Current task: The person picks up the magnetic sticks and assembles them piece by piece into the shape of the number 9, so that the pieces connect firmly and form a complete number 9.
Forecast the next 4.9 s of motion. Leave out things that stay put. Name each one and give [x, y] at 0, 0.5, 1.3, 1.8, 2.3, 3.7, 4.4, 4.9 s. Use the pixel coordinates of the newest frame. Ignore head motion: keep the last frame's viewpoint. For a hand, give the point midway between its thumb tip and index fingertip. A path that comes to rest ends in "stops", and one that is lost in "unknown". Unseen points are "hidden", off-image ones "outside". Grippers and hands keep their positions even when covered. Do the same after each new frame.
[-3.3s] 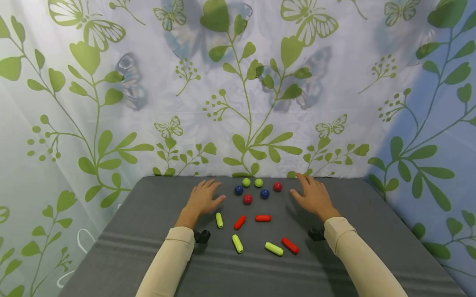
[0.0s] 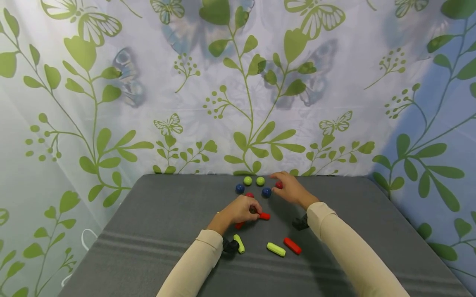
red magnetic stick: [263, 216] [264, 217] [263, 209] [262, 208] stops
right hand: [274, 184] [271, 189] [270, 193] [270, 195] [270, 195] [273, 193] [272, 194] [277, 198]

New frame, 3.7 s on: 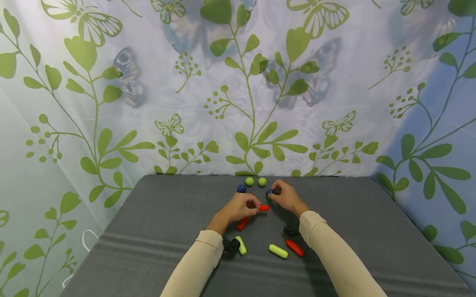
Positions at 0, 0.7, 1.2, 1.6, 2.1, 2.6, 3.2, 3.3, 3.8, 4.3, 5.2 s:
blue magnetic ball: [269, 194] [269, 194] [274, 199] [274, 202] [274, 203] [274, 203] [276, 205] [277, 205] [275, 209] [274, 210] hidden
right hand: [275, 194] [274, 195] [279, 199] [280, 203] [279, 203] [279, 204] [281, 205] [280, 206] [277, 201] [270, 200] [267, 207]

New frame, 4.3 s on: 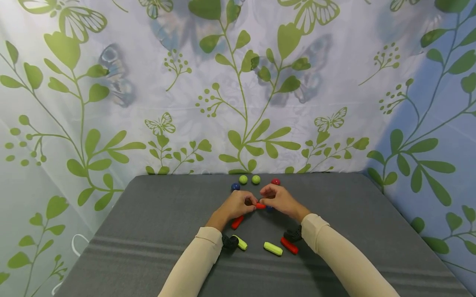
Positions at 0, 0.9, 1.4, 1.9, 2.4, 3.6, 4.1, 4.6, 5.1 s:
left hand: [259, 208] [259, 207] [259, 207] [249, 198] [249, 196] [251, 199] [249, 201] stops
right hand: [264, 198] [261, 206] stops

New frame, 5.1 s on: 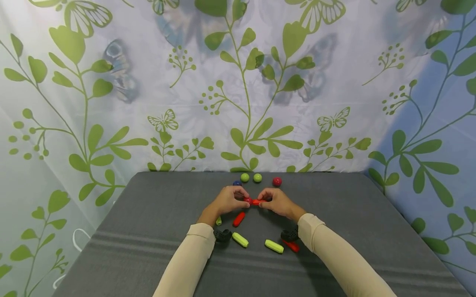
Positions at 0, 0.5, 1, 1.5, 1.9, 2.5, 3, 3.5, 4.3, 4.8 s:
left hand: [252, 203] [252, 203] [251, 204] [250, 203] [246, 204] [247, 215] [247, 218] [247, 216] [249, 210] [249, 207]

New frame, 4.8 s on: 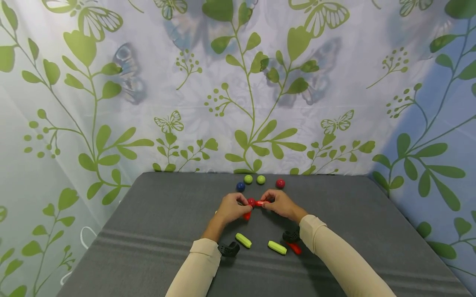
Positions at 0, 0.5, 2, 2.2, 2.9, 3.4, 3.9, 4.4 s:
left hand: [253, 208] [252, 209] [249, 204] [247, 200] [243, 186] [244, 185] [248, 190] [246, 187]
right hand: [266, 204] [265, 204] [265, 204] [264, 204] [267, 199] [265, 203] [261, 211] [263, 214]

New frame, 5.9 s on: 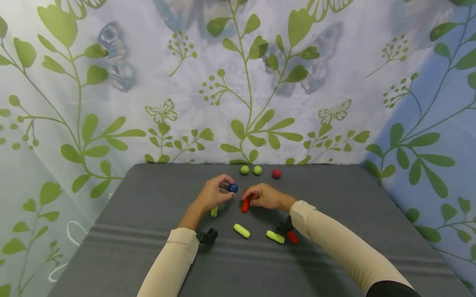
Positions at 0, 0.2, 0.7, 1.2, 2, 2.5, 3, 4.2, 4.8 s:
blue magnetic ball: [233, 188] [233, 193] [236, 201] [239, 201] [238, 205] [242, 206] [242, 208] [246, 209] [246, 211]
left hand: [237, 190] [236, 196] [240, 204] [242, 205] [242, 208] [246, 209] [245, 211] [249, 212] [245, 206]

